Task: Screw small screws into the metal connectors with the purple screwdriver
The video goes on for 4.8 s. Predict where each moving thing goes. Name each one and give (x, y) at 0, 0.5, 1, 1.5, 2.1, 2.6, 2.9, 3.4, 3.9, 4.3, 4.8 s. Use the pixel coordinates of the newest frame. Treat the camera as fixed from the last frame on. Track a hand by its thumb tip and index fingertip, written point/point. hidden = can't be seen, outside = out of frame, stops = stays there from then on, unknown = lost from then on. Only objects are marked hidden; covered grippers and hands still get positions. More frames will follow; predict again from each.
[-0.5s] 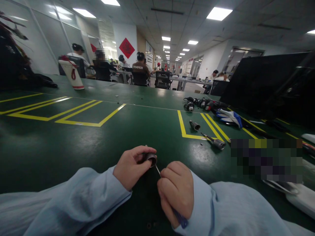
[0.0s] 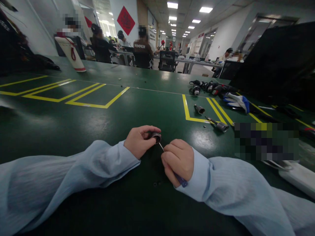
cylindrical metal connector: (156, 137) (157, 138) (158, 138) (157, 138) (157, 139) (157, 139) (157, 139) (157, 139) (157, 141) (160, 146) (157, 139)
purple screwdriver: (173, 165) (172, 165) (173, 163) (174, 164) (174, 165) (174, 165) (186, 165) (183, 156) (184, 149) (191, 141) (184, 149)
small dark screw: (159, 184) (159, 184) (159, 184) (159, 184) (159, 184) (159, 184) (159, 184) (160, 166) (161, 155) (171, 149) (160, 155)
left hand: (160, 139)/(161, 132) (161, 139)/(162, 132) (161, 141)/(164, 133) (161, 141)/(164, 133) (161, 140)/(164, 134) (160, 140)/(163, 134) (160, 140)/(164, 133) (161, 141)/(163, 133) (162, 141)/(164, 134) (165, 149)/(169, 139) (160, 142)/(162, 133)
right hand: (163, 164)/(165, 164) (163, 162)/(165, 163) (164, 162)/(165, 163) (165, 161)/(166, 163) (165, 162)/(166, 164) (166, 163)/(165, 165) (174, 152)/(182, 176) (174, 142)/(176, 162) (175, 135)/(176, 153) (179, 129)/(179, 147) (172, 135)/(174, 154)

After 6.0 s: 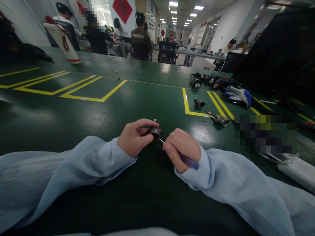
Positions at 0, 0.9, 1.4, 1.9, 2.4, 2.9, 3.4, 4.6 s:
purple screwdriver: (178, 153) (185, 157) (181, 166) (187, 170) (180, 154) (178, 156) (177, 157) (180, 136)
small dark screw: (153, 178) (153, 178) (153, 178) (155, 161) hidden hidden hidden hidden
right hand: (165, 148)/(164, 154) (169, 144)/(174, 168) (163, 157)/(171, 181) (172, 165)/(175, 180) (168, 149)/(168, 157) (165, 150)/(167, 158) (164, 152)/(166, 159) (174, 125)/(169, 139)

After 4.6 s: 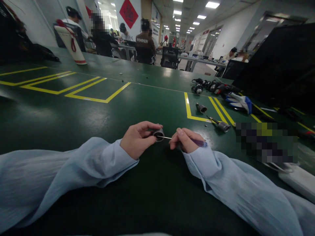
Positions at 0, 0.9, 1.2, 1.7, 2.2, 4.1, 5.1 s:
cylindrical metal connector: (158, 134) (158, 134) (160, 137) (159, 136) (159, 136) (142, 98) (153, 111)
purple screwdriver: (183, 140) (182, 154) (182, 156) (180, 159) (180, 161) (177, 107) (170, 112)
left hand: (160, 139)/(161, 129) (160, 139)/(161, 129) (160, 139)/(162, 130) (159, 139)/(160, 133) (159, 139)/(161, 134) (149, 101)/(145, 93) (158, 114)/(155, 112)
right hand: (177, 129)/(172, 142) (170, 147)/(169, 154) (170, 151)/(169, 157) (167, 153)/(169, 160) (167, 155)/(168, 161) (174, 101)/(173, 106) (162, 107)/(161, 113)

